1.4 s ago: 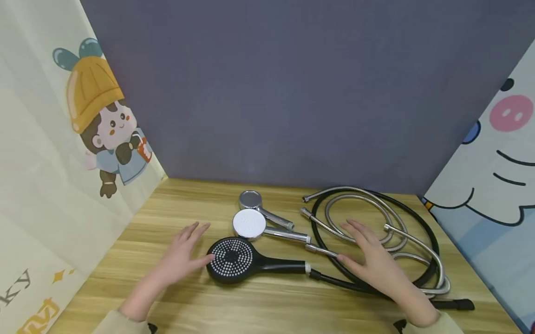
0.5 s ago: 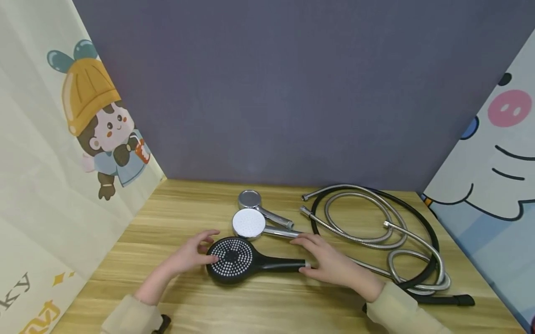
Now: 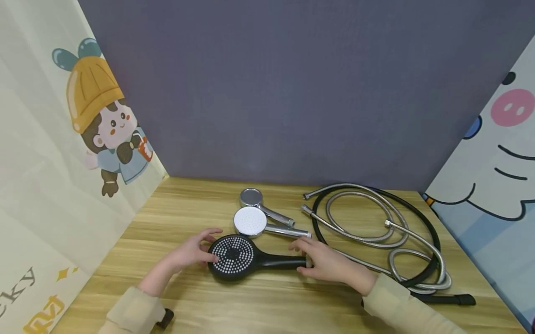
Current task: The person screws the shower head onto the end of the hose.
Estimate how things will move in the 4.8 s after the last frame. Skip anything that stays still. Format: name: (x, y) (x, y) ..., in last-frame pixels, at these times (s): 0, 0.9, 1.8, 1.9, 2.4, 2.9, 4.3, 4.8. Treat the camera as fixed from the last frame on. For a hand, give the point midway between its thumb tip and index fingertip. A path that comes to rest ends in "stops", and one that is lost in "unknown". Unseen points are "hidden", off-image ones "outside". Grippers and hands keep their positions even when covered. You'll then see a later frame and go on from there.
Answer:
black shower head: (251, 259) (250, 256) (250, 255) (250, 255) (249, 256) (251, 251) (259, 233) (255, 238)
left hand: (221, 247) (221, 244) (220, 241) (220, 241) (219, 240) (221, 233) (236, 202) (233, 194)
right hand: (295, 261) (293, 269) (281, 261) (279, 262) (273, 264) (274, 261) (281, 252) (278, 256)

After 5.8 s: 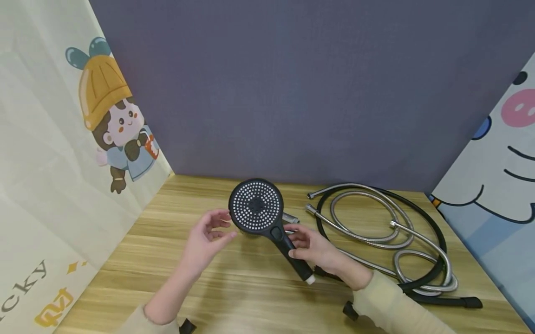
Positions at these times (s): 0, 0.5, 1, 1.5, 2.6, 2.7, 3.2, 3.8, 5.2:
black shower head: (267, 222) (272, 211) (273, 206) (272, 206) (272, 207) (273, 207) (272, 209) (268, 207) (259, 203)
left hand: (233, 224) (240, 235) (258, 235) (272, 231) (275, 231) (275, 230) (275, 230) (272, 228) (276, 231)
right hand: (289, 243) (291, 234) (291, 230) (289, 229) (286, 232) (286, 232) (287, 234) (290, 252) (290, 254)

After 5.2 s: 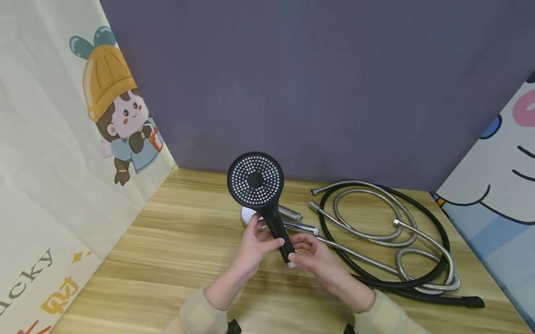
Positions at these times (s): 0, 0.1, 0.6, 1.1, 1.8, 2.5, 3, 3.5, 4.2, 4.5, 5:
black shower head: (262, 199) (265, 198) (259, 194) (244, 196) (230, 201) (231, 199) (233, 197) (232, 195) (238, 193) (241, 189) (245, 180)
left hand: (279, 227) (279, 226) (273, 224) (257, 225) (242, 229) (245, 227) (248, 225) (247, 222) (253, 221) (258, 215) (265, 204)
right hand: (292, 250) (291, 251) (299, 250) (320, 248) (328, 267) (330, 276) (330, 273) (334, 260) (339, 245) (338, 244) (332, 236)

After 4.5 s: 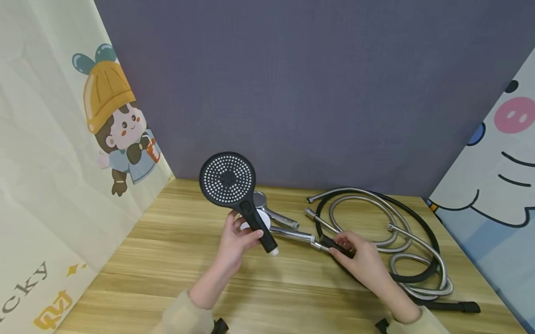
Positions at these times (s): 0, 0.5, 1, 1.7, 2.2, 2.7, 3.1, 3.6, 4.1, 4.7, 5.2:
black shower head: (238, 196) (242, 187) (248, 184) (252, 186) (251, 190) stops
black shower hose: (436, 247) (430, 245) (428, 244) stops
left hand: (255, 222) (262, 210) (270, 207) (277, 207) stops
right hand: (334, 249) (328, 241) (321, 239) stops

